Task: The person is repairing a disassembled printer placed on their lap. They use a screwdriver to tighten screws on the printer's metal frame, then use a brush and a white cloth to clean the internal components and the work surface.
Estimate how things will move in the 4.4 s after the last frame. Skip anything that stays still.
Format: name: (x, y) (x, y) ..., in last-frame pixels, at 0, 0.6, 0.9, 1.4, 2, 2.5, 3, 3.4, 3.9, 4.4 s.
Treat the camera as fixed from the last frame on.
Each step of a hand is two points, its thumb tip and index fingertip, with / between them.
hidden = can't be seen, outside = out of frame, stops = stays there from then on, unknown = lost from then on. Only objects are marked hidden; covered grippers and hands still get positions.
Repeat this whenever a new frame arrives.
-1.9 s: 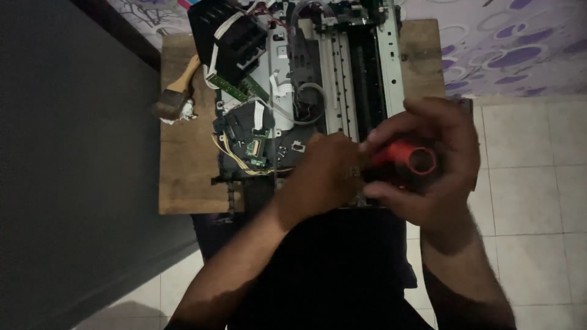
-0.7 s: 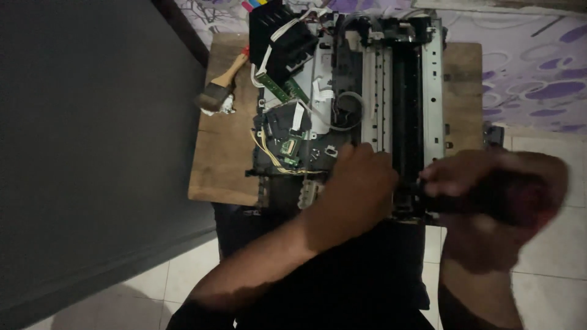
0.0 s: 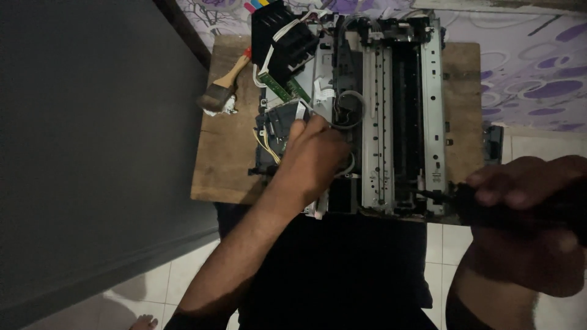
red and black screwdriver: (509, 207) (516, 228) (495, 224) (460, 208) (452, 214) (456, 213) (460, 229) (454, 220) (460, 228) (459, 225)
left hand: (335, 157)/(334, 168) (412, 209)/(426, 196) (422, 226)/(427, 215) (417, 222)/(404, 214) (412, 221)/(404, 213) (414, 221)/(401, 216) (411, 225)/(410, 216) (412, 225)/(403, 206) (412, 220)/(418, 205) (408, 223)/(391, 217)
right hand: (561, 234)/(540, 197) (532, 245)/(511, 217) (486, 243)/(521, 188) (450, 221)/(479, 172) (441, 222)/(467, 183) (445, 211)/(472, 182) (468, 244)/(457, 207) (445, 267)/(473, 169) (432, 252)/(483, 176) (422, 242)/(455, 180)

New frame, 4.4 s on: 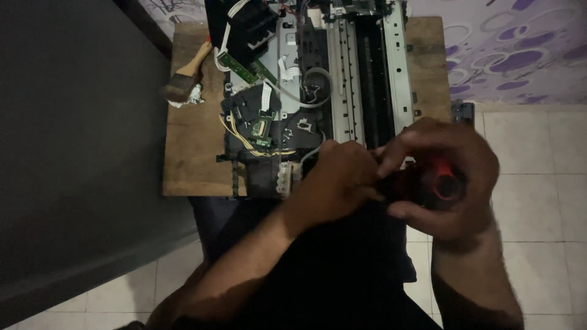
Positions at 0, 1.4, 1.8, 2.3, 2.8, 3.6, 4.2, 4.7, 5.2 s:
red and black screwdriver: (417, 183) (420, 180) (426, 191) (412, 175) (400, 182) (407, 171) (405, 192) (398, 196) (521, 151)
left hand: (380, 197)/(363, 193) (380, 193)/(378, 183) (386, 201)/(378, 187) (383, 194)/(387, 185) (382, 195)/(373, 185) (372, 192)/(372, 187) (366, 194)/(376, 194) (373, 192)/(378, 189) (430, 166)/(436, 170)
right hand: (385, 207)/(410, 137) (439, 213)/(403, 163) (433, 216)/(400, 194) (411, 185)/(414, 138) (384, 204)/(383, 170) (388, 192)/(395, 152) (391, 211)/(393, 170) (388, 209)/(380, 168) (510, 131)/(576, 108)

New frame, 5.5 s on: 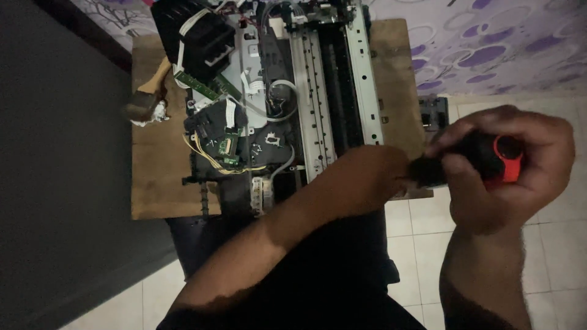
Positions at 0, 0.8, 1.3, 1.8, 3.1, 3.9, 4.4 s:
red and black screwdriver: (466, 162) (468, 168) (460, 179) (472, 189) (472, 185) (456, 188) (470, 183)
left hand: (407, 184)/(402, 181) (413, 187)/(405, 186) (412, 188)/(416, 192) (411, 195)/(388, 195) (402, 195)/(402, 193) (424, 202)/(403, 192) (410, 199)/(406, 183)
right hand: (452, 147)/(493, 127) (457, 154)/(490, 140) (480, 181)/(482, 169) (528, 207)/(504, 215) (474, 197)/(476, 140) (414, 202)/(453, 147) (454, 195)/(496, 139)

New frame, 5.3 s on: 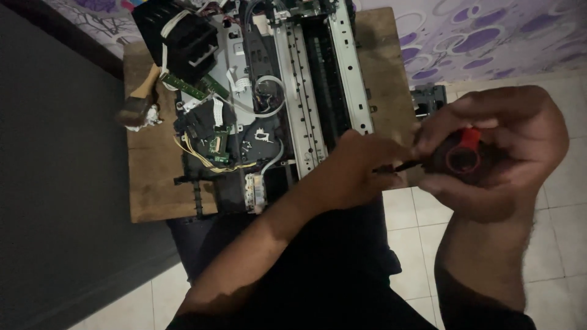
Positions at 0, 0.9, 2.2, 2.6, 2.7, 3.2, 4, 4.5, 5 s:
red and black screwdriver: (445, 158) (434, 168) hidden hidden hidden (438, 164) (478, 101) (473, 96) (472, 101)
left hand: (408, 185)/(421, 158) (402, 186)/(390, 176) (292, 167)/(287, 170) (273, 154)/(268, 145) (272, 154)/(266, 143) (336, 165)/(344, 152) (393, 149)/(386, 156) (382, 151)/(377, 157) (383, 144)/(382, 151)
right hand: (412, 181)/(464, 106) (404, 191)/(450, 112) unknown

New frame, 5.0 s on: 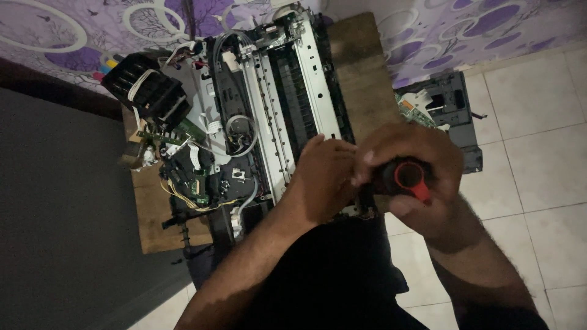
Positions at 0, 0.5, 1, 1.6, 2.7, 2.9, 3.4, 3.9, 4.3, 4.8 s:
red and black screwdriver: (394, 177) (391, 174) (395, 174) (396, 172) (393, 181) (402, 181) (382, 183) (394, 182) (416, 160) (425, 164)
left hand: (357, 178)/(357, 186) (359, 182)/(369, 183) (354, 178)/(352, 180) (366, 178)/(354, 177) (372, 180)/(357, 180) (364, 180)/(358, 180) (378, 177)/(365, 180) (381, 178)/(377, 181) (376, 185)/(362, 186) (376, 186)/(373, 177)
right hand: (390, 200)/(369, 161) (368, 186)/(368, 171) (362, 210)/(372, 139) (356, 198)/(375, 149) (355, 232)/(390, 127) (356, 229)/(395, 118) (347, 223)/(373, 126) (345, 208)/(370, 134) (369, 157)/(403, 127) (375, 160)/(409, 135)

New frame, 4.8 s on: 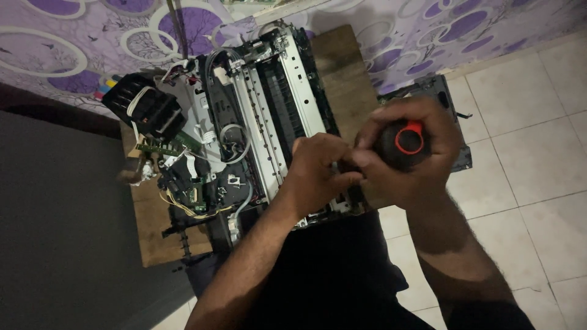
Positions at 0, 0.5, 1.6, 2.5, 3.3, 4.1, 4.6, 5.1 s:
red and black screwdriver: (396, 147) (406, 163) (361, 231) (110, 235) (84, 254) (101, 236) stops
wooden-handled paintbrush: (134, 162) (134, 162) (134, 162) (112, 124) (91, 318) (170, 249) (183, 214) (197, 229)
crumpled white cloth: (145, 171) (145, 171) (145, 171) (145, 171) (145, 171) (182, 267) (233, 258) (345, 174)
left hand: (362, 179)/(359, 170) (357, 201)/(357, 165) (199, 223)/(193, 208) (139, 229)/(142, 231) (98, 237)/(90, 229) (165, 271)/(172, 261) (223, 256)/(215, 245) (219, 266)/(221, 251)
right hand: (353, 148)/(379, 122) (363, 153)/(395, 124) (400, 229)/(416, 156) (128, 174)/(135, 174) (96, 313)/(83, 285) (183, 246)/(186, 199) (216, 265)/(211, 247) (339, 177)/(339, 176)

